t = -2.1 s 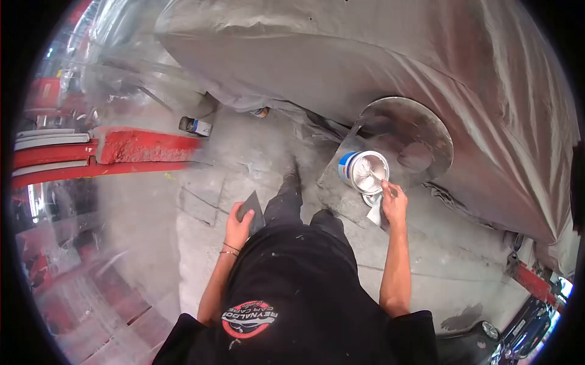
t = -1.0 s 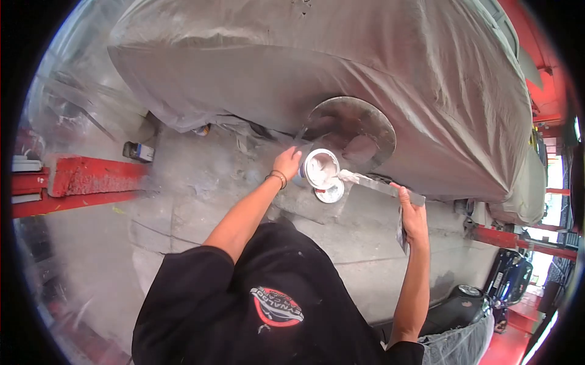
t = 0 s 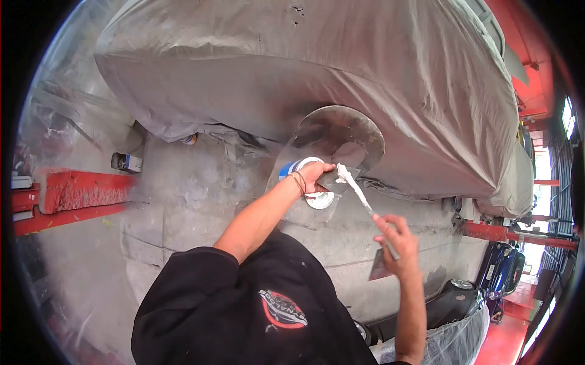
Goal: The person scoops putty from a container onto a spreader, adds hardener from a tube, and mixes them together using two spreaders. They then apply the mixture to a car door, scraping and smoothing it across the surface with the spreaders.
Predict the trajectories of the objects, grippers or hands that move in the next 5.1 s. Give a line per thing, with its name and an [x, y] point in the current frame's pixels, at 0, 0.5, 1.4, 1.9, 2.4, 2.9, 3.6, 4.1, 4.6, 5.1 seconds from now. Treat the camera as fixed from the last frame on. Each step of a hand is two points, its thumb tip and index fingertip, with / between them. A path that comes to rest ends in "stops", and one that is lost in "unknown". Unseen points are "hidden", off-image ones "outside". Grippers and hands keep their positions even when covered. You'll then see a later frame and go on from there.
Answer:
long flat stir stick: [368, 209] [361, 221] [375, 226] [353, 198] [358, 178] [398, 174] [385, 204] [388, 196] [378, 203] [360, 193]
gray metal spreader: [335, 180] [334, 180] [326, 194] [263, 188] [275, 179] [369, 197] [350, 200] [344, 200] [333, 200] [291, 206]
gray metal spreader: [380, 266] [359, 285] [391, 299] [354, 237] [371, 246] [381, 252] [389, 267] [381, 264] [374, 275] [376, 240]
left hand: [334, 165]/[340, 169] [332, 169]/[337, 171] [322, 178]/[327, 179] [249, 167]/[266, 175] [261, 162]/[277, 166] [362, 171]/[377, 183] [346, 172]/[364, 181] [332, 171]/[353, 181] [321, 174]/[337, 180] [285, 180]/[300, 184]
right hand: [379, 237]/[376, 217] [367, 259]/[364, 239] [399, 262]/[400, 243] [367, 202]/[360, 199] [383, 215]/[372, 207] [400, 218]/[396, 208] [409, 233]/[401, 226] [401, 230]/[395, 222] [397, 243]/[390, 232] [387, 205]/[379, 202]

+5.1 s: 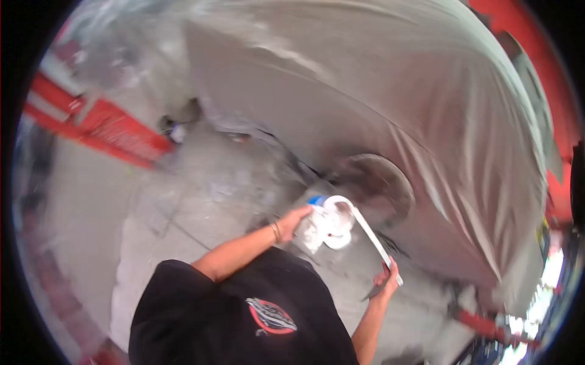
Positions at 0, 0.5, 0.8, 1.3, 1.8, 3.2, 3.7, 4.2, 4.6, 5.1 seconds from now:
long flat stir stick: [377, 244] [357, 230] [349, 234] [348, 229] [348, 229] hidden hidden hidden hidden hidden
gray metal spreader: [311, 232] [255, 259] [242, 274] [228, 284] [267, 288] hidden [177, 311] [163, 337] [144, 317] [79, 269]
gray metal spreader: [374, 291] [340, 275] [318, 264] [284, 244] [283, 297] hidden [185, 304] [157, 302] [135, 298] hidden
red hardener tube: hidden hidden hidden hidden [340, 283] hidden [227, 253] [121, 312] [37, 209] [46, 185]
left hand: [316, 207]/[327, 215] [227, 244]/[242, 235] [209, 265]/[226, 253] [198, 271]/[216, 261] [246, 270]/[268, 268] unknown
right hand: [397, 263]/[389, 258] [365, 230]/[358, 229] [356, 237]/[349, 235] [300, 248]/[299, 244] [276, 299]/[279, 288] unknown

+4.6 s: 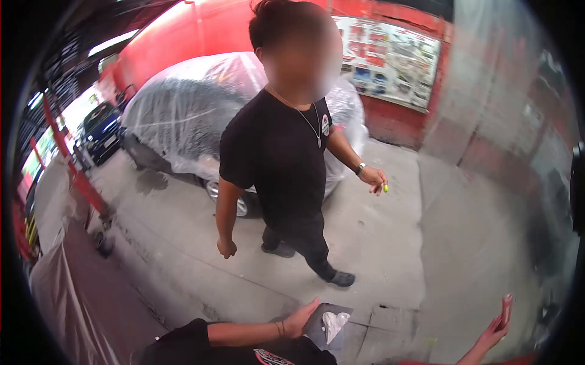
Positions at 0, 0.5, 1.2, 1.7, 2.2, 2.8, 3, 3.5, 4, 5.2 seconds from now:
gray metal spreader: [328, 324] [403, 358] [417, 255] [457, 274] [481, 292] [469, 311] [456, 304] [431, 334] [440, 345] [445, 355]
gray metal spreader: [336, 343] hidden hidden [457, 294] [479, 309] [461, 317] [450, 320] [416, 328] [424, 345] [433, 354]
red hardener tube: [505, 310] [492, 343] [444, 319] [558, 282] [468, 343] [414, 362] [397, 347] outside outside outside
left hand: [322, 301]/[335, 307] [413, 336]/[416, 342] [415, 230]/[423, 245] [459, 248]/[461, 264] [487, 270]/[485, 286] [485, 298]/[476, 313] [473, 296]/[462, 309] [456, 323]/[440, 338] [462, 327]/[452, 344] [466, 338]/[453, 353]
right hand: [499, 319]/[507, 315] [486, 358]/[484, 353] [431, 322]/[434, 320] [554, 289]/[550, 290] [465, 344]/[463, 341] outside/[425, 358] [409, 352]/[409, 342] outside outside outside

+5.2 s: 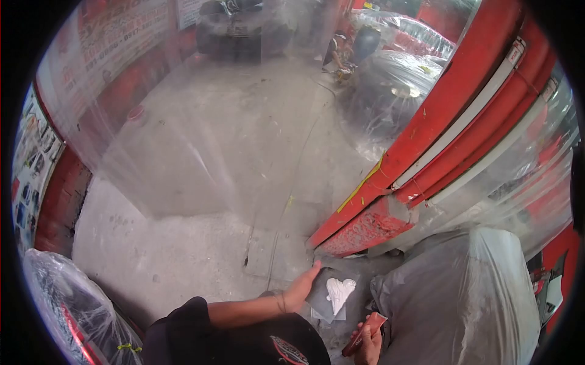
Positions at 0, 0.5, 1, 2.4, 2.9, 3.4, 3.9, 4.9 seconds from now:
gray metal spreader: [334, 293] [318, 282] [326, 280] [348, 282] [337, 263] [363, 268] [361, 292] [361, 279]
gray metal spreader: [329, 315] [325, 303] [337, 299] [342, 304] [344, 297] [346, 289] hidden hidden
red hardener tube: [365, 333] [363, 331] [376, 337] [380, 319] [387, 312] [406, 297] [403, 292] [416, 303]
left hand: [318, 261]/[333, 271] [300, 254]/[317, 260] [307, 252]/[323, 259] [328, 251]/[345, 263] [316, 233]/[332, 236] [345, 235]/[359, 236] [349, 261]/[363, 271] [347, 251]/[357, 258]
right hand: [375, 323]/[367, 322] [369, 321]/[367, 320] [374, 332]/[377, 327] [379, 313]/[380, 307] [409, 296]/[385, 298] [422, 271]/[402, 282] [411, 275]/[398, 292] [422, 278]/[412, 294]

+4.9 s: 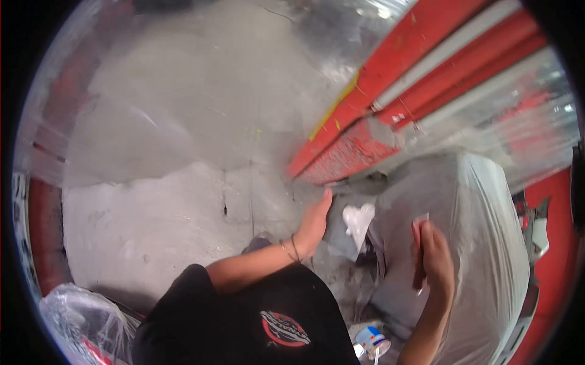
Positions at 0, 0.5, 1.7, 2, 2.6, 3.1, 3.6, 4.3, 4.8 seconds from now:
gray metal spreader: [351, 224] [321, 221] [385, 241] [381, 242] [380, 242] [383, 247] [384, 249] [384, 249] [384, 254]
gray metal spreader: hidden [314, 247] [365, 262] [360, 263] [360, 263] [361, 266] [361, 267] [360, 267] hidden
red hardener tube: [420, 251] [381, 270] [415, 257] [409, 255] [394, 262] [394, 262] [411, 254] stops
left hand: [329, 191]/[342, 196] [294, 193]/[311, 199] [375, 204]/[388, 220] [373, 208]/[381, 223] [373, 210]/[380, 224] [373, 212]/[379, 234] [375, 213]/[385, 226] [376, 214]/[378, 222] [377, 220]/[384, 233]
right hand: [425, 222]/[414, 239] [378, 267]/[377, 256] [411, 256]/[405, 254] [406, 255]/[401, 254] [392, 267]/[391, 267] [392, 262]/[395, 268] [412, 257]/[414, 265] [413, 257]/[414, 264] [409, 254]/[412, 259]

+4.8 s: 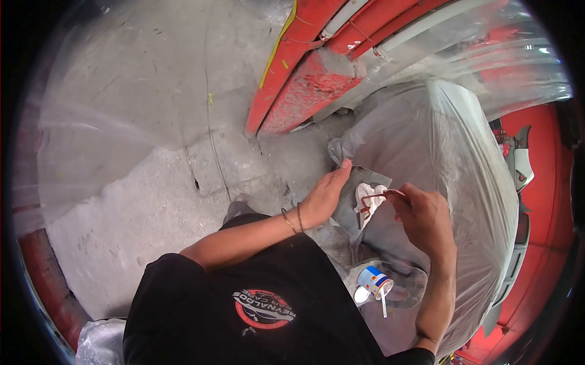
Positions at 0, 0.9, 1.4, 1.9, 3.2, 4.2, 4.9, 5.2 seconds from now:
gray metal spreader: [364, 199] [363, 199] [357, 203] [363, 224] [393, 302] [404, 294] [426, 336] [427, 349]
gray metal spreader: hidden hidden hidden hidden [390, 313] [399, 303] [416, 345] [417, 357]
red hardener tube: [395, 195] [391, 213] [395, 210] [406, 227] [415, 312] [363, 294] [404, 334] [424, 353]
left hand: [347, 161]/[359, 174] [341, 159]/[345, 162] [337, 161]/[338, 163] [353, 180]/[363, 200] [404, 280]/[396, 284] [416, 278]/[410, 282] [438, 327]/[431, 332] [438, 342]/[433, 347]
right hand: [393, 196]/[397, 201] [388, 216]/[388, 217] [390, 210]/[392, 210] [410, 221]/[405, 222] [418, 311]/[412, 312] [365, 293]/[361, 292] outside outside

